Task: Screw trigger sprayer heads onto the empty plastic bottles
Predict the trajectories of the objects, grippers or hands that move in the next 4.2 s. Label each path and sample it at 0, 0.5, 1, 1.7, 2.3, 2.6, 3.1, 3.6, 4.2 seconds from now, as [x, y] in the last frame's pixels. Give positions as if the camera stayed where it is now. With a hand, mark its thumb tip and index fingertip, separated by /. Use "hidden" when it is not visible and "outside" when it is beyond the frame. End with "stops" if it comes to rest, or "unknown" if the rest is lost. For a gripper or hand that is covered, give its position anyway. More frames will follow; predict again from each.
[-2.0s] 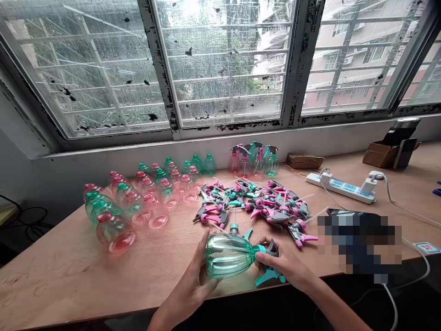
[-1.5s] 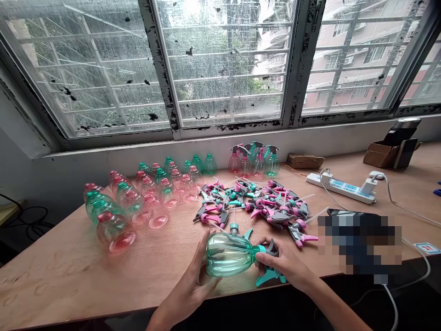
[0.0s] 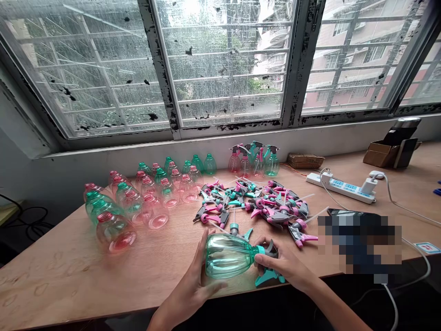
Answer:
green plastic bottle: [229, 256] [230, 257] [229, 255] [228, 256] [229, 256] [229, 258] [230, 275] [231, 263] [231, 282]
teal and grey trigger sprayer head: [269, 258] [270, 258] [270, 259] [269, 258] [270, 259] [269, 261] [278, 270] [279, 268] [275, 281]
left hand: [223, 278]/[205, 230] [223, 277]/[206, 230] [224, 278]/[206, 230] [223, 279]/[208, 232] [222, 275]/[208, 229] [225, 279]/[205, 231] [229, 306]/[203, 238] [224, 300]/[201, 238] [233, 318]/[211, 250]
right hand: [255, 258]/[255, 252] [255, 257]/[257, 253] [255, 255]/[257, 253] [254, 258]/[256, 252] [255, 259]/[256, 253] [256, 260]/[257, 255] [264, 283]/[263, 270] [260, 276]/[260, 266] [260, 263]/[261, 278]

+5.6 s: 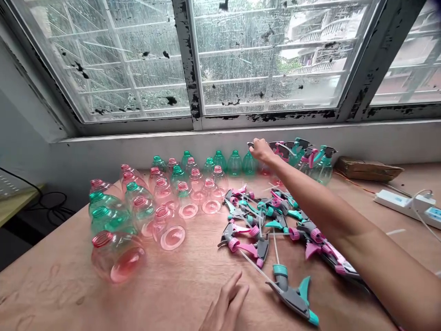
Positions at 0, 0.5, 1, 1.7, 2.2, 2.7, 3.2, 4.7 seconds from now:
green plastic bottle: [235, 164] [235, 164] [241, 158] [228, 285] [237, 291] [255, 304] [275, 321] [278, 324]
teal and grey trigger sprayer head: [293, 296] [293, 296] [293, 296] [297, 300] outside outside outside outside
right hand: [249, 149]/[252, 145] [241, 151]/[238, 148] [245, 148]/[247, 147] [298, 323]/[291, 286] outside outside/[362, 323] outside outside

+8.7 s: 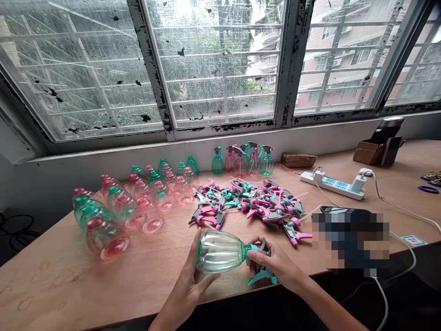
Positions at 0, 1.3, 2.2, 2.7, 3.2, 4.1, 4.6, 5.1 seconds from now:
left hand: [218, 269]/[198, 229] [217, 266]/[200, 228] [213, 274]/[203, 234] stops

